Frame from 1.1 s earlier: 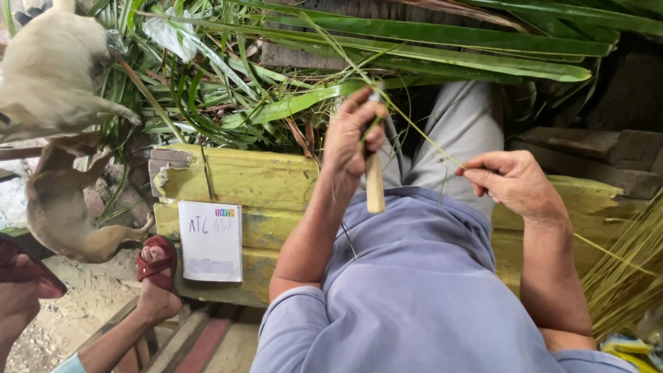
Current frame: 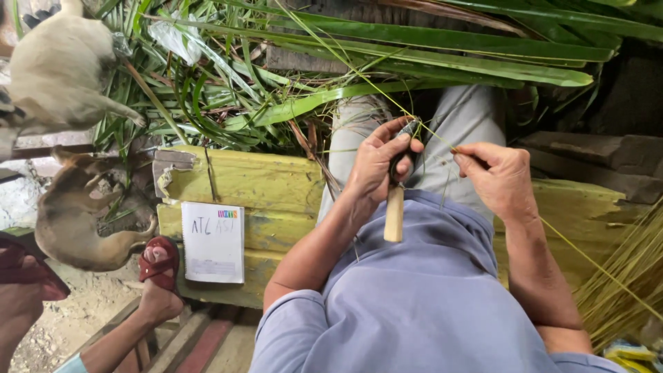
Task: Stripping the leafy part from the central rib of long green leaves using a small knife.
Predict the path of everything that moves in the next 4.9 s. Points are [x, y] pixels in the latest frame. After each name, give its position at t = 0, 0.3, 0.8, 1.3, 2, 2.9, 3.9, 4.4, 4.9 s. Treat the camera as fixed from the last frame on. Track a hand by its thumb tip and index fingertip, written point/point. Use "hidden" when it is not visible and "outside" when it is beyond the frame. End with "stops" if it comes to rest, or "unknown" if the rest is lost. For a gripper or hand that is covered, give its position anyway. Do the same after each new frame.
small knife with wooden handle: [398, 180] [392, 176] [367, 159] [323, 142] [372, 166] [351, 146] [364, 157] [356, 151] [339, 143]
thin yellow-green leaf rib: [443, 143] [440, 146] [436, 147] [444, 154] [458, 138] [437, 143] [447, 134] [446, 142] [450, 151]
left hand: [405, 137]/[406, 120] [396, 131]/[398, 113] [365, 111]/[368, 93] [311, 85]/[307, 67] [375, 120]/[371, 100] [344, 96]/[346, 78] [360, 108]/[361, 90] [349, 104]/[350, 86] [328, 93]/[331, 74]
right hand: [456, 160]/[453, 153] [457, 166]/[452, 159] [472, 182]/[469, 167] [508, 201]/[503, 183] [476, 157]/[469, 152] [501, 184]/[491, 179] [508, 174]/[502, 167] [511, 182]/[506, 172] [526, 202]/[522, 187]

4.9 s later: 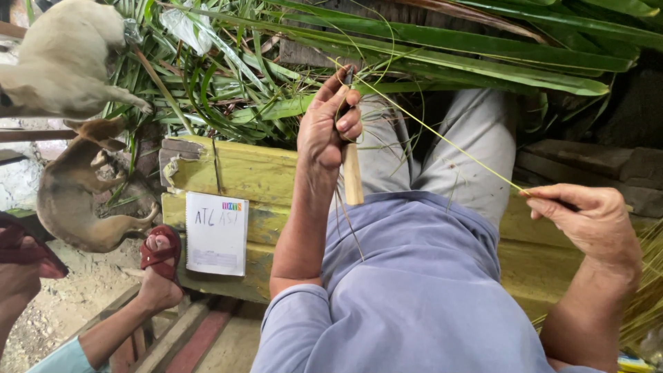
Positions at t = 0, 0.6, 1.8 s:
small knife with wooden handle: [349, 138] [299, 120] [400, 168]
thin yellow-green leaf rib: [461, 151] [501, 129] [464, 145]
left hand: [341, 87]/[346, 67] [282, 72]/[273, 52] [411, 123]/[416, 107]
right hand: [535, 207]/[532, 192] [557, 187]/[550, 177] [488, 169]/[485, 158]

